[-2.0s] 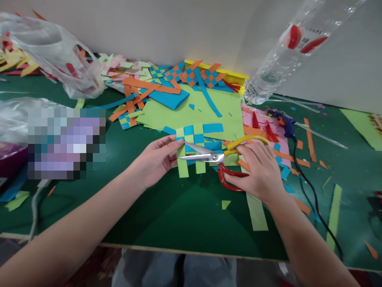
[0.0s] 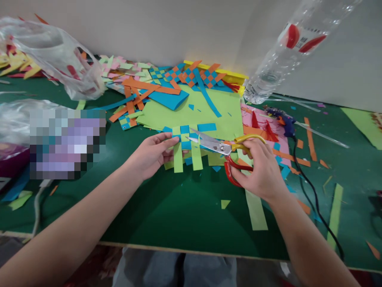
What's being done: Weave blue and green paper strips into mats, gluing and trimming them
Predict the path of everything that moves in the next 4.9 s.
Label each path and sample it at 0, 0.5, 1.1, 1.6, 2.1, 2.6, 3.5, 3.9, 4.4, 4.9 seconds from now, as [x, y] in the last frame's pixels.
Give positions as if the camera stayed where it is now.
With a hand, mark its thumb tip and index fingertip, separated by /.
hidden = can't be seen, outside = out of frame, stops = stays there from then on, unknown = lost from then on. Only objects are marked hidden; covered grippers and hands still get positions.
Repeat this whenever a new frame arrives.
scissors with red and yellow handles: [229, 149] [223, 158] [221, 157] [221, 158] [232, 147] [226, 151] [233, 147] [225, 154] [223, 156] [221, 158]
left hand: [180, 139]/[176, 138] [184, 142]/[181, 143] [185, 144]/[182, 145] [185, 144]/[182, 145] [179, 137]/[177, 139] [179, 135]/[177, 136] [178, 135]/[177, 137] [179, 136]/[177, 137] [182, 136]/[181, 140] [183, 138]/[181, 142]
right hand: [231, 163]/[237, 148] [224, 168]/[231, 151] [225, 166]/[230, 152] [226, 166]/[229, 153] [234, 160]/[241, 147] [232, 158]/[237, 149] [235, 156]/[241, 145] [229, 162]/[234, 150] [224, 167]/[232, 151] [224, 167]/[229, 152]

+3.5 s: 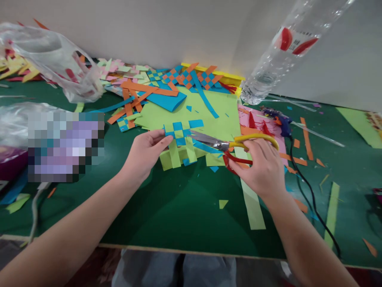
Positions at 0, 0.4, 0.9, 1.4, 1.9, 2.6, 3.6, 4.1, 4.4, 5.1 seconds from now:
scissors with red and yellow handles: [230, 147] [222, 155] [220, 157] [219, 158] [219, 159] [218, 159] [219, 158] [230, 147] [239, 138] [246, 138]
blue and green woven paper mat: [180, 137] [182, 138] [186, 142] [187, 143] [187, 145] [187, 146] [185, 144] [184, 143] [183, 142] [184, 147]
left hand: [175, 137]/[175, 138] [176, 137]/[175, 138] [179, 138]/[178, 141] [181, 140]/[178, 144] [181, 142]/[178, 146] [181, 142]/[177, 147] [180, 141]/[178, 143] [180, 141]/[178, 141] [182, 145]/[182, 137] [185, 148]/[183, 141]
right hand: [232, 156]/[238, 145] [226, 162]/[231, 150] [222, 168]/[229, 152] [221, 168]/[226, 152] [222, 168]/[226, 154] [224, 168]/[224, 154] [226, 165]/[225, 153] [231, 159]/[237, 146] [234, 153]/[248, 139] [245, 146]/[261, 139]

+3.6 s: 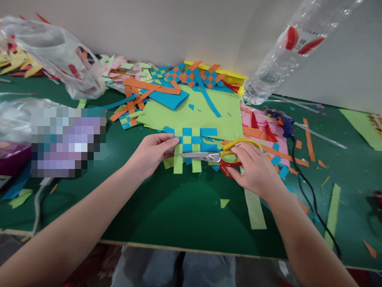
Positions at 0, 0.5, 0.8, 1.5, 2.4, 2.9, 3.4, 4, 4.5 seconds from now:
scissors with red and yellow handles: [222, 157] [233, 147] [242, 137] [249, 138] stops
blue and green woven paper mat: [187, 143] [187, 142] [186, 141] [187, 146] [198, 161] [193, 150] [181, 142] [175, 138] [175, 149]
left hand: [183, 139]/[180, 142] [183, 140]/[181, 139] [185, 143]/[185, 136] [188, 147]/[186, 140] [200, 166]/[200, 150] [193, 154]/[190, 140] [188, 150]/[184, 134] [183, 142]/[182, 136] [187, 156]/[178, 149]
right hand: [229, 164]/[228, 152] [234, 158]/[240, 145] [237, 152]/[251, 139] [248, 146]/[263, 139] [210, 168]/[211, 170] [241, 145]/[237, 150] [253, 142]/[254, 131] [245, 151]/[250, 153] [246, 150]/[257, 144]

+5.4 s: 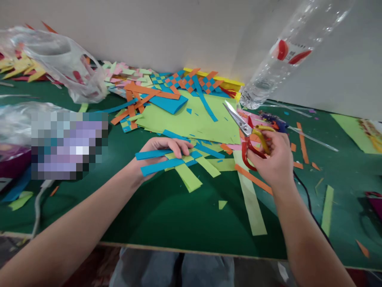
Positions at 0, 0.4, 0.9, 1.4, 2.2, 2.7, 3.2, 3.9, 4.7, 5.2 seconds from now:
scissors with red and yellow handles: [249, 132] [237, 156] [229, 164] [235, 159] [232, 161] [227, 165] [229, 164] [226, 166] [227, 164] [225, 161]
blue and green woven paper mat: [178, 160] [179, 163] [178, 167] [175, 164] [175, 164] [175, 166] [174, 166] [175, 167] [173, 165] [174, 162]
left hand: [173, 161]/[178, 158] [172, 167]/[181, 164] [171, 171]/[178, 168] [165, 167]/[172, 164] [168, 166]/[174, 165] [170, 169]/[172, 168] [169, 169]/[169, 168] [169, 170]/[171, 168] [173, 163]/[172, 166] [168, 160]/[174, 158]
right hand: [245, 149]/[258, 134] [232, 168]/[246, 146] [229, 168]/[240, 154] [234, 164]/[247, 150] [234, 166]/[243, 153] [229, 170]/[236, 155] [232, 168]/[240, 155] [230, 170]/[236, 157] [230, 170]/[237, 156] [230, 167]/[235, 153]

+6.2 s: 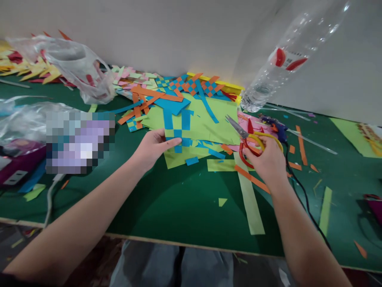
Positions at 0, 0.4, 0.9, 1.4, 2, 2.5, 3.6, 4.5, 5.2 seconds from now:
blue and green woven paper mat: [178, 137] [182, 142] [186, 149] [182, 154] [182, 165] [183, 168] [187, 172] [190, 168] [189, 167]
left hand: [182, 140]/[181, 135] [185, 146]/[184, 140] [187, 150]/[182, 146] [187, 147]/[185, 144] [192, 159]/[188, 157] [189, 162]/[188, 159] [192, 164]/[193, 159] [191, 168]/[190, 159] [192, 167]/[187, 163]
right hand: [244, 149]/[258, 139] [243, 147]/[257, 138] [244, 148]/[248, 139] [244, 148]/[246, 141] [219, 160]/[219, 150] [193, 162]/[194, 166] [196, 166]/[197, 171] [196, 163]/[198, 167] [196, 164]/[198, 167]

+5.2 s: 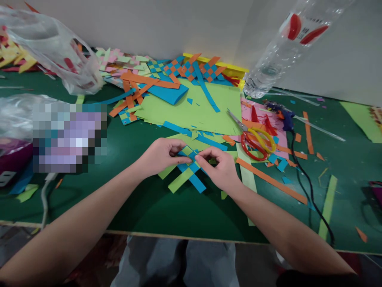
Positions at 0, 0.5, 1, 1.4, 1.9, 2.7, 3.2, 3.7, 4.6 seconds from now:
left hand: [192, 161]/[187, 157] [192, 162]/[192, 154] [191, 163]/[192, 151] [193, 160]/[192, 151] [191, 153]/[191, 151] [192, 158]/[190, 149] [193, 163]/[189, 153] [192, 164]/[186, 157] [191, 166]/[184, 167]
right hand: [196, 157]/[198, 161] [196, 157]/[198, 160] [194, 159]/[199, 163] [194, 156]/[201, 165] [194, 156]/[201, 165] [196, 151]/[202, 160] [196, 153]/[201, 162] [195, 153]/[200, 163] [190, 161]/[196, 168]

